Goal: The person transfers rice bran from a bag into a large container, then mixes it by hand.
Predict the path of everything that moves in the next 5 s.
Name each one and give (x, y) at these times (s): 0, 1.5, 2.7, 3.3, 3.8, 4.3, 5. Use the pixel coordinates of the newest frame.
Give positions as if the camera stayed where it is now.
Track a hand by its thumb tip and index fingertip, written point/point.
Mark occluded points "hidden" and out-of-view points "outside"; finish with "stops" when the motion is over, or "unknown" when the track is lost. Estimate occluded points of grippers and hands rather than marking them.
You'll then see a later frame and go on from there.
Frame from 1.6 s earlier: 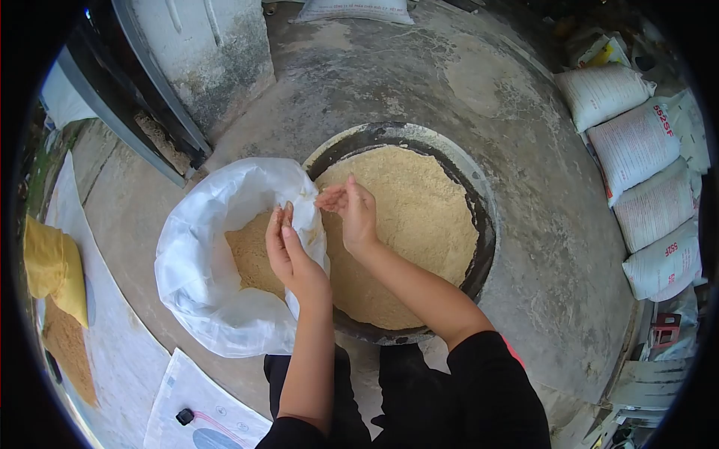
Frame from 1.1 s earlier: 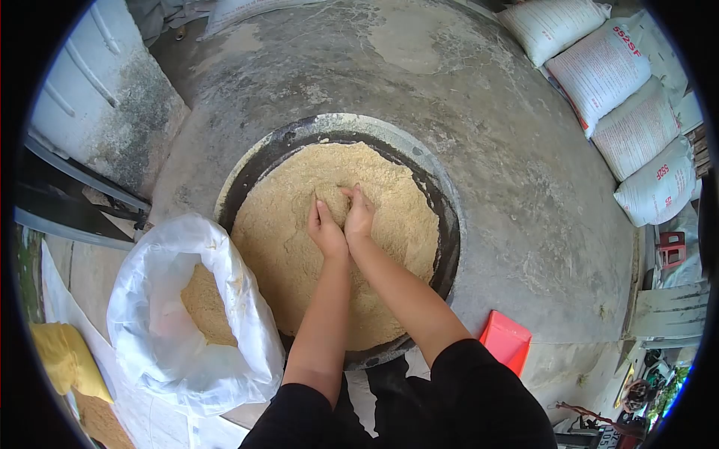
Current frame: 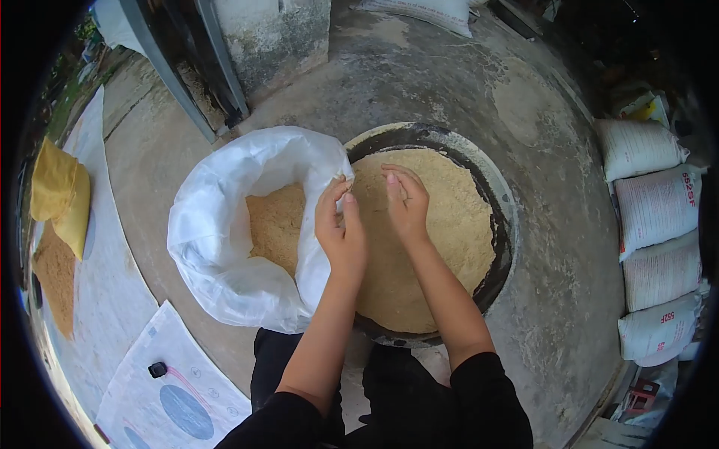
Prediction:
tan rice bran: (440, 224) (440, 224) (288, 205) (427, 233) (407, 244) (282, 212) (420, 257)
left hand: (348, 196)/(349, 184) (341, 202)/(335, 182) (259, 193)/(275, 181) (409, 232)/(409, 229) (390, 232)/(399, 230) (252, 203)/(260, 186) (411, 248)/(403, 239)
right hand: (390, 177)/(382, 174) (409, 172)/(394, 174) (308, 170)/(287, 186) (448, 236)/(435, 243) (431, 231)/(412, 229) (290, 184)/(276, 194) (443, 246)/(426, 253)

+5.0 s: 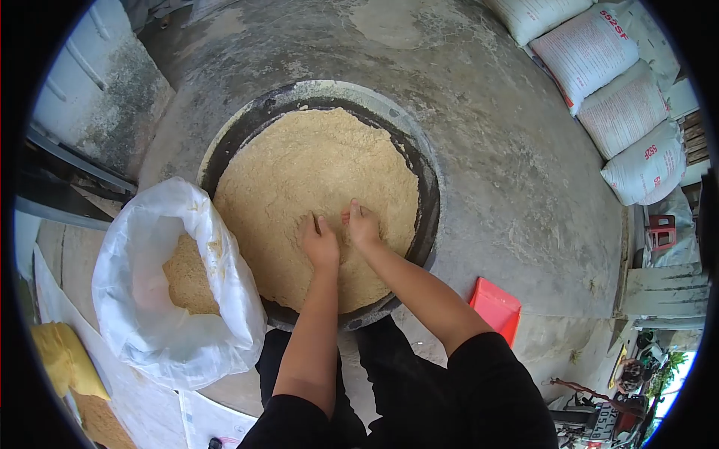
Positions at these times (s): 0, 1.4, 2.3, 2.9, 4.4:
tan rice bran: (335, 224) (317, 199) (187, 243) (286, 211) (286, 211)
left hand: (322, 220)/(312, 215) (304, 225)/(294, 212) (160, 250)/(174, 231) (254, 215)/(255, 197) (155, 269)/(147, 253)
right hand: (353, 200)/(343, 214) (362, 182)/(349, 194) (208, 196)/(186, 211) (328, 154)/(310, 163) (158, 248)/(157, 242)

